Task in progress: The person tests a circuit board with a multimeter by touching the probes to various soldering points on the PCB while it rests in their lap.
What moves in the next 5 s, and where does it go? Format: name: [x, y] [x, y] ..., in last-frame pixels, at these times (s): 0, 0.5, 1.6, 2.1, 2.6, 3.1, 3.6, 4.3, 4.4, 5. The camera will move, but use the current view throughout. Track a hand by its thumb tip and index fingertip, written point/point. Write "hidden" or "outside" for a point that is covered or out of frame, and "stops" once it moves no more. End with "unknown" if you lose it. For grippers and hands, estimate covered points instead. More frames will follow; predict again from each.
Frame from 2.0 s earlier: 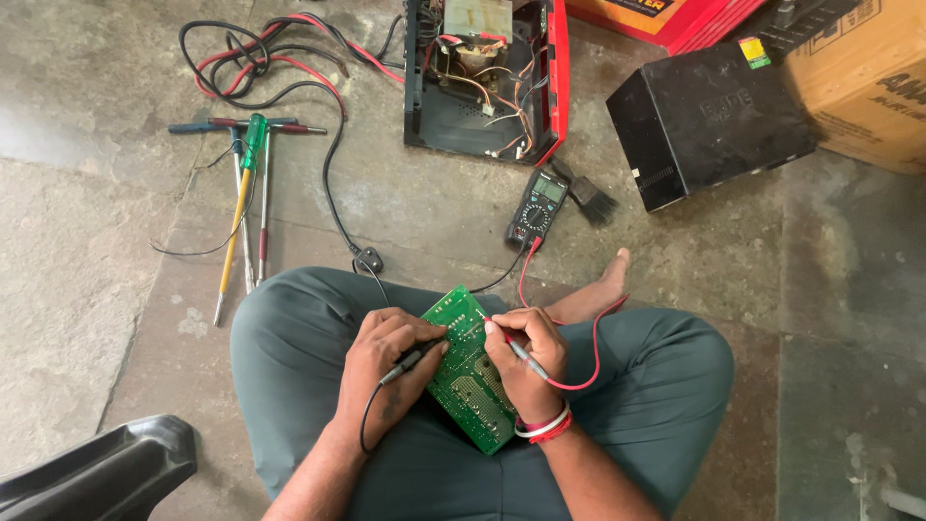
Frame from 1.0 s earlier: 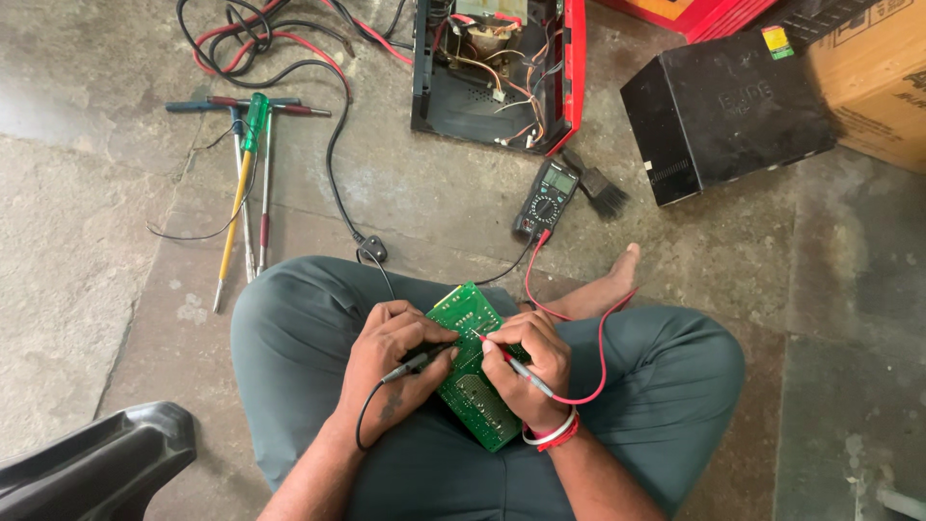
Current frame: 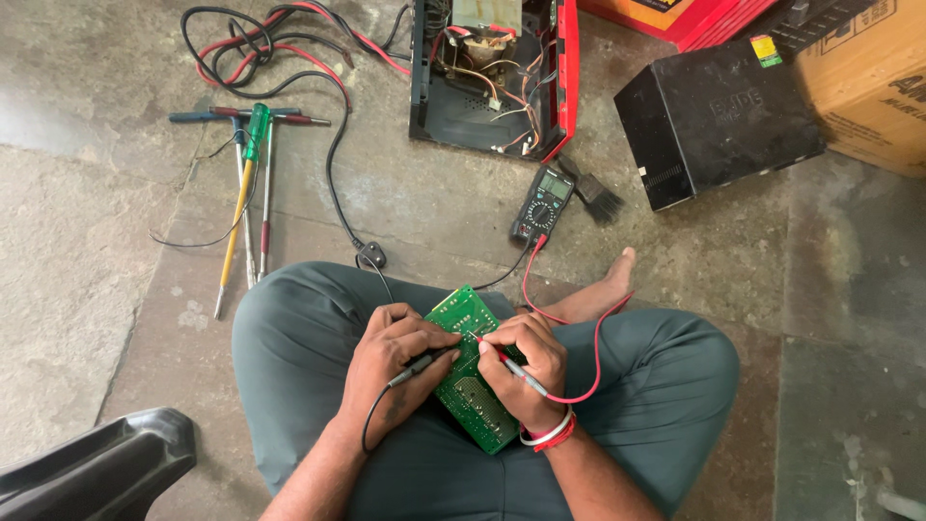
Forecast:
green circuit board: [479, 370] [479, 370] [479, 370] [479, 370] [479, 370] [479, 370] [476, 370] [462, 361] [458, 358] [455, 361]
red multimeter probe: [515, 368] [512, 369] [512, 368] [510, 369] [535, 352] [603, 354] [581, 354] [587, 409] [586, 409] [569, 408]
black multimeter probe: [418, 363] [422, 364] [423, 363] [425, 363] [412, 363] [379, 346] [393, 354] [473, 415] [471, 410] [467, 410]
left hand: [452, 359]/[453, 336] [454, 357]/[455, 337] [454, 358]/[453, 336] [455, 360]/[458, 337] [452, 354]/[448, 334] [417, 325]/[413, 309] [425, 330]/[422, 303] [503, 397]/[510, 378] stops
right hand: [485, 342]/[492, 342] [482, 342]/[490, 342] [482, 341]/[490, 341] [481, 342]/[488, 341] [510, 334]/[511, 322] [569, 337]/[566, 317] [549, 339]/[540, 319] [560, 393]/[573, 390] [560, 392]/[574, 389] [547, 392]/[560, 388]

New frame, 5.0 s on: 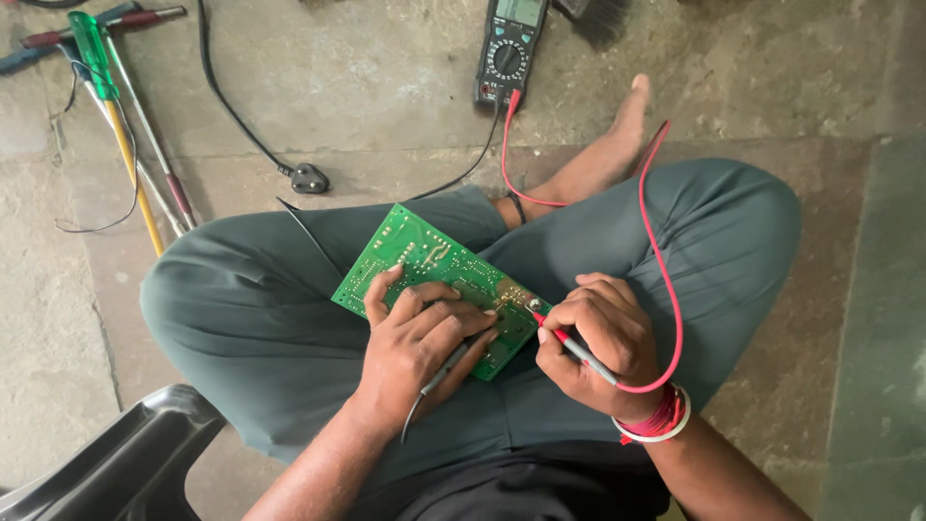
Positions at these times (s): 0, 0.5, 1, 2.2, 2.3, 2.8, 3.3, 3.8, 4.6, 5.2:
black multimeter probe: [450, 362] [456, 359] [460, 354] [452, 344] [452, 344] [455, 343] [468, 329] [465, 330] [459, 339] [462, 338]
left hand: [488, 335]/[489, 318] [488, 333]/[491, 317] [491, 329]/[491, 313] [489, 327]/[489, 307] [490, 325]/[488, 307] [492, 323]/[489, 306] [500, 310]/[497, 293] [498, 311]/[496, 293] [495, 317]/[493, 303] [497, 313]/[492, 300]

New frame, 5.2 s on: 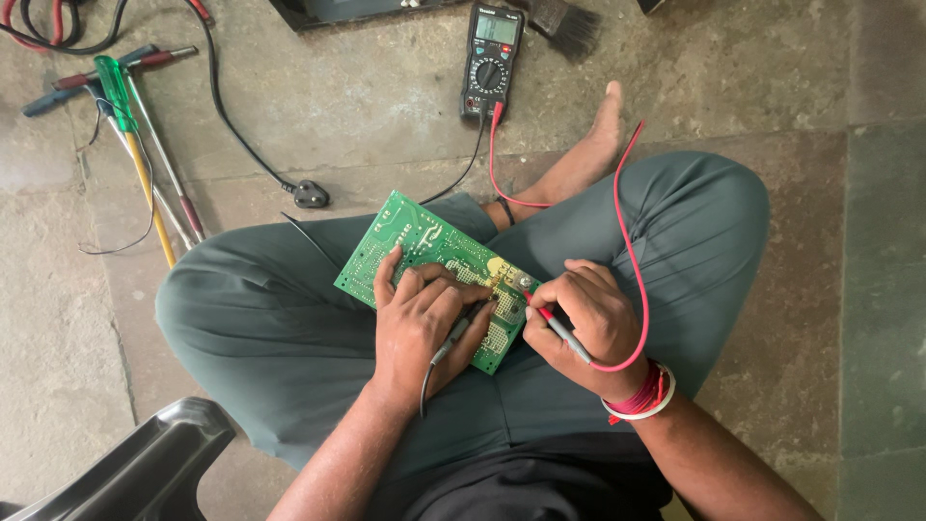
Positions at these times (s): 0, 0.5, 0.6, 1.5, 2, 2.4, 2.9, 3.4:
red multimeter probe: [557, 326] [560, 327] [560, 327] [560, 326] [580, 332] [573, 329] [569, 327] [534, 334]
black multimeter probe: [456, 333] [456, 329] [456, 330] [461, 326] [453, 339] [456, 340] [415, 336] [406, 357]
left hand: [489, 307]/[483, 294] [490, 305]/[484, 292] [491, 305]/[485, 291] [493, 303]/[486, 289] [487, 315]/[483, 300] [487, 315]/[483, 298] [458, 302]/[444, 286] [447, 329]/[433, 309]
right hand: [529, 308]/[543, 302] [531, 308]/[546, 305] [530, 308]/[546, 304] [530, 307]/[545, 303] [552, 314]/[562, 314] [548, 310]/[558, 311] [537, 308]/[547, 304] [514, 336]/[511, 314]

